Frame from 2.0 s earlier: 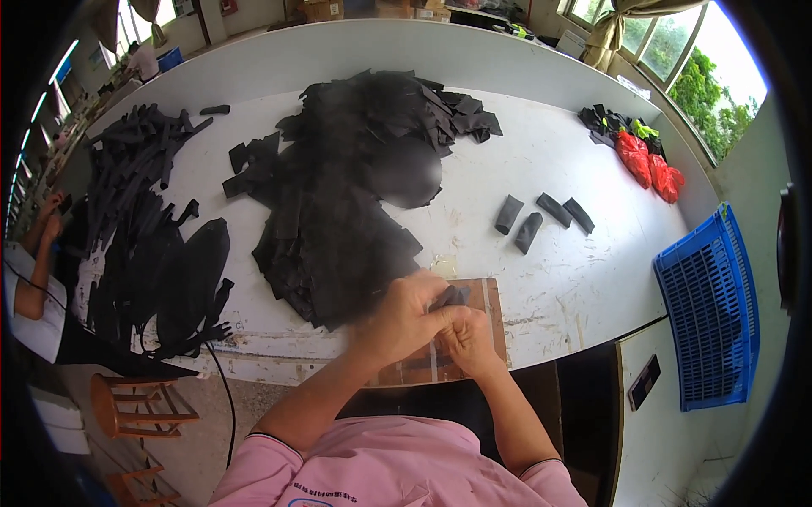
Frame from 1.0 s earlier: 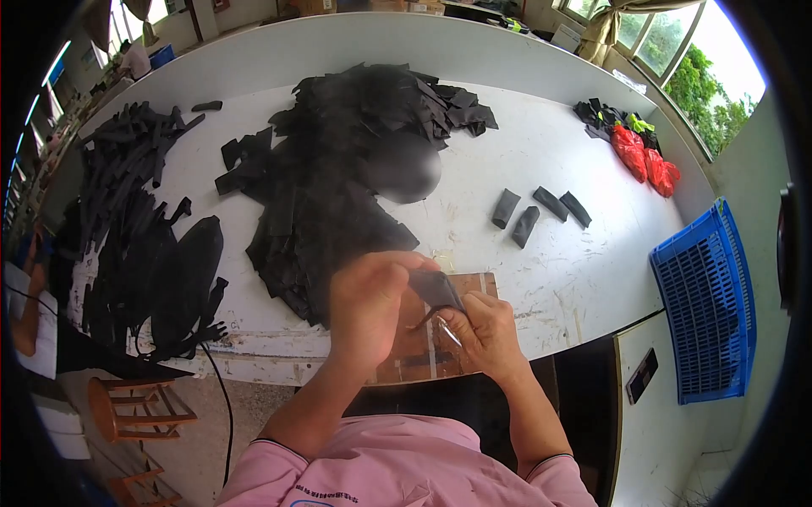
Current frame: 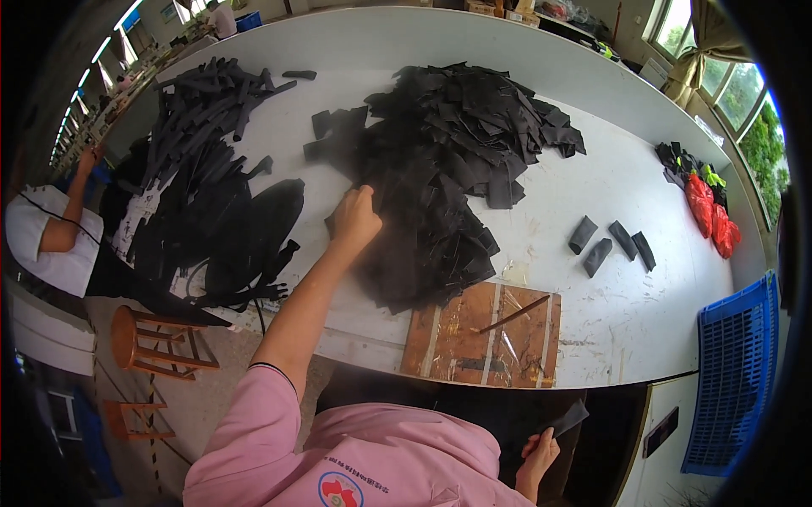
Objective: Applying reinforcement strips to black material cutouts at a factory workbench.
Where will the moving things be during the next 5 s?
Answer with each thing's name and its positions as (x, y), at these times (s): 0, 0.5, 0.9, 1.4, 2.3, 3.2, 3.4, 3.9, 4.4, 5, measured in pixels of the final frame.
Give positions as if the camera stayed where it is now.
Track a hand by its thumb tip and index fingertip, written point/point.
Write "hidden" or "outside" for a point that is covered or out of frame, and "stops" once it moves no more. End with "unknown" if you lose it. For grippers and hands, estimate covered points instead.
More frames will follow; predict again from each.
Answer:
black fabric sleeve piece: hidden (381, 252) (438, 384) (452, 380) (443, 372) (438, 366) (427, 326) (433, 335) (435, 342) (471, 375)
left hand: (369, 209)/(365, 189) (381, 231)/(384, 230) (430, 366)/(436, 367) (441, 366)/(441, 366) (425, 358)/(430, 358) (422, 358)/(422, 354) (423, 336)/(418, 334) (423, 339)/(422, 326) (431, 343)/(431, 328) (464, 378)/(478, 352)
right hand: (553, 427)/(534, 440) (508, 406)/(509, 409) (445, 391)/(448, 374) (461, 380)/(466, 378) (446, 360)/(443, 356) (443, 360)/(443, 353) (452, 329)/(460, 319) (443, 342)/(442, 341) (443, 340)/(444, 341) (489, 358)/(483, 361)

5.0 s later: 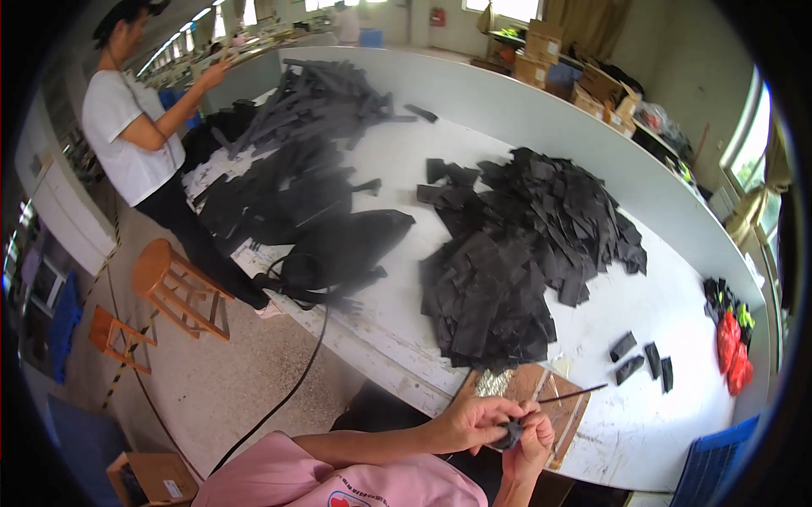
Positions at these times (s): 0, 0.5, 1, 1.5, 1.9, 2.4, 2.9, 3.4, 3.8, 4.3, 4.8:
black fabric sleeve piece: (510, 433) (586, 425) (578, 388) (574, 393) (568, 385) (567, 385) (566, 394) (574, 381) (562, 384) (668, 410) (506, 492)
left hand: (504, 435)/(522, 416) (585, 397)/(594, 391) (567, 372)/(580, 363) (568, 394)/(577, 380) (572, 389)/(576, 382) (574, 391)/(579, 392) (570, 405)/(576, 392) (575, 357)/(583, 363) (575, 379)/(576, 374) (478, 343)/(481, 326) (460, 354)/(461, 343)
right hand: (532, 422)/(523, 424) (606, 399)/(591, 414) (584, 371)/(572, 380) (583, 382)/(570, 384) (553, 395)/(559, 400) (555, 396)/(558, 403) (545, 401)/(548, 396) (560, 394)/(567, 391) (544, 398)/(556, 405) (659, 423)/(626, 426) (510, 497)/outside

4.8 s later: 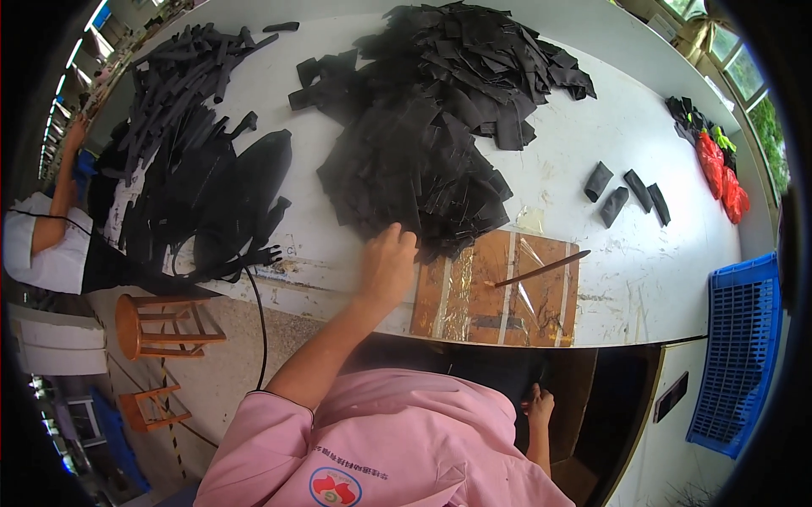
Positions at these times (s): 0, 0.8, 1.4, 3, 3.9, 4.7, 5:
black fabric sleeve piece: hidden (404, 208) (410, 229) (422, 330) (446, 283) (488, 314) (506, 336)
left hand: (412, 251)/(408, 240) (399, 251)/(402, 242) (382, 247)/(383, 251) (404, 320)/(407, 314) (440, 292)/(440, 270) (480, 304)/(479, 288) (496, 326)/(505, 309)
right hand: (539, 382)/(531, 397) (475, 355)/(480, 350) (447, 326)/(449, 323) (419, 328)/(419, 313) (454, 285)/(455, 283) (500, 311)/(506, 314) (530, 318)/(522, 327)

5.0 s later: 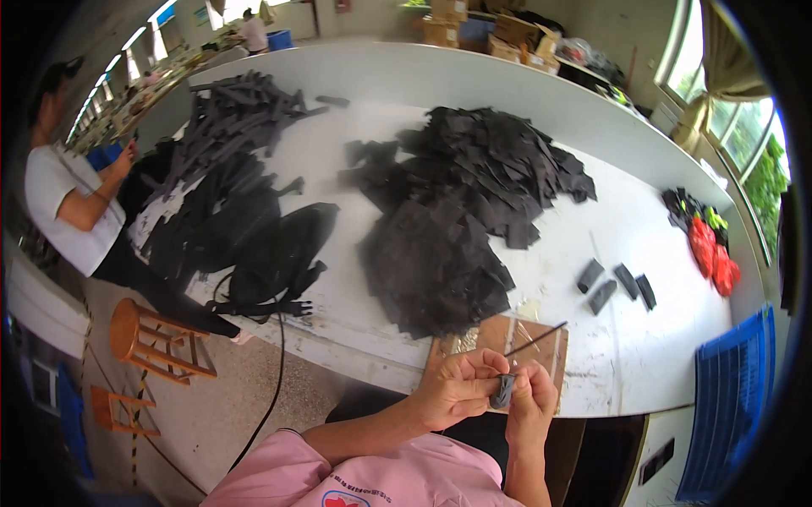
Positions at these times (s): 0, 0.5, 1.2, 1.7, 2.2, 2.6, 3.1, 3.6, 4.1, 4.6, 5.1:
black fabric sleeve piece: (502, 390) (536, 341) (536, 346) (526, 336) (524, 323) (552, 344) (547, 341) (529, 333) (653, 334) (523, 454) hidden
black fabric sleeve piece: hidden hidden hidden hidden hidden hidden hidden hidden hidden (439, 315) (464, 365)
left hand: (495, 381)/(503, 369) (522, 332)/(533, 324) (526, 341)/(530, 329) (507, 329)/(523, 323) (515, 332)/(518, 323) (552, 360)/(553, 347) (555, 342)/(555, 324) (527, 309)/(537, 305) (484, 327)/(485, 314) (425, 305)/(423, 300) (444, 376)/(441, 368)
right hand: (522, 376)/(515, 386) (548, 332)/(538, 345) (543, 328)/(532, 339) (534, 331)/(526, 344) (517, 350)/(539, 347) (520, 360)/(525, 359) (513, 356)/(518, 347) (507, 355)/(522, 357) (619, 345)/(594, 369) (523, 457)/(516, 471) (475, 362)/(477, 356)

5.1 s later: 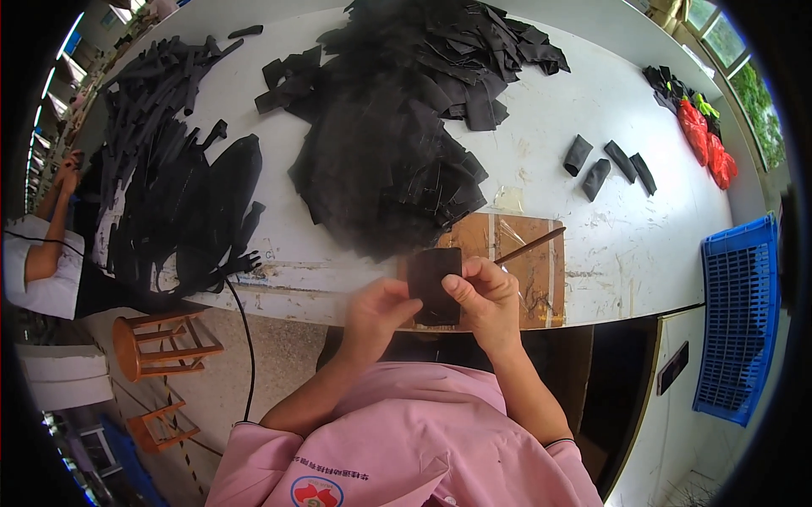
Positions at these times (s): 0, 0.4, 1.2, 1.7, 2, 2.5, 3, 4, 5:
black fabric sleeve piece: (435, 285) (433, 317) (402, 233) (359, 238) (372, 252) (394, 276) (421, 339) (560, 274) (510, 243)
left hand: (415, 302)/(410, 292) (421, 293)/(423, 295) (387, 260)/(377, 260) (352, 258)/(346, 248) (373, 316)/(390, 276) (375, 288)/(366, 280) (412, 344)/(417, 315) (566, 242)/(565, 191) (487, 237)/(494, 222)
right hand: (447, 282)/(448, 271) (448, 310)/(449, 307) (409, 248)/(418, 237) (368, 247)/(365, 235) (418, 263)/(413, 237) (412, 278)/(408, 277) (429, 299)/(424, 307) (586, 240)/(573, 263) (519, 237)/(506, 243)

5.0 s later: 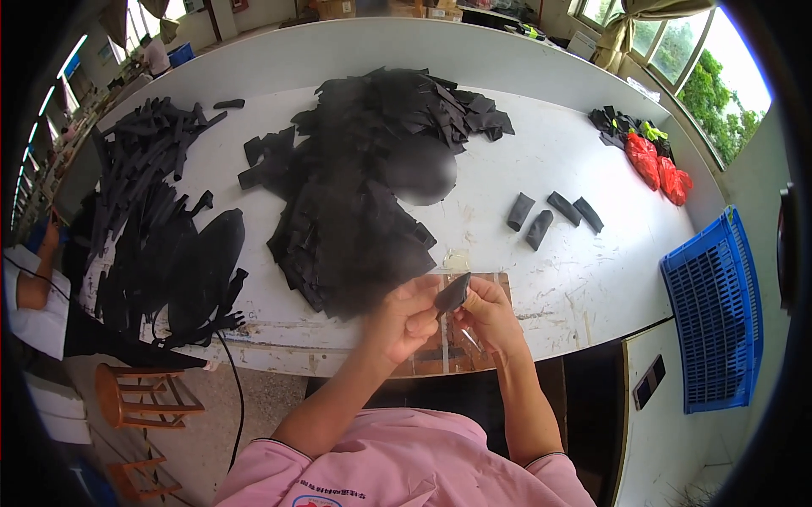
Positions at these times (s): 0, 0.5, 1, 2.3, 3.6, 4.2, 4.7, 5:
left hand: (432, 292)/(438, 279) (445, 296)/(447, 276) (439, 293)/(442, 278) (439, 264)/(450, 259) (391, 244)/(372, 238) (356, 261)/(351, 262) (297, 279)/(300, 285) (300, 279)/(306, 284)
right hand: (460, 288)/(450, 295) (458, 285)/(452, 300) (455, 323)/(465, 324) (458, 305)/(464, 293) (509, 419)/(503, 428) (452, 375)/(464, 371) unknown

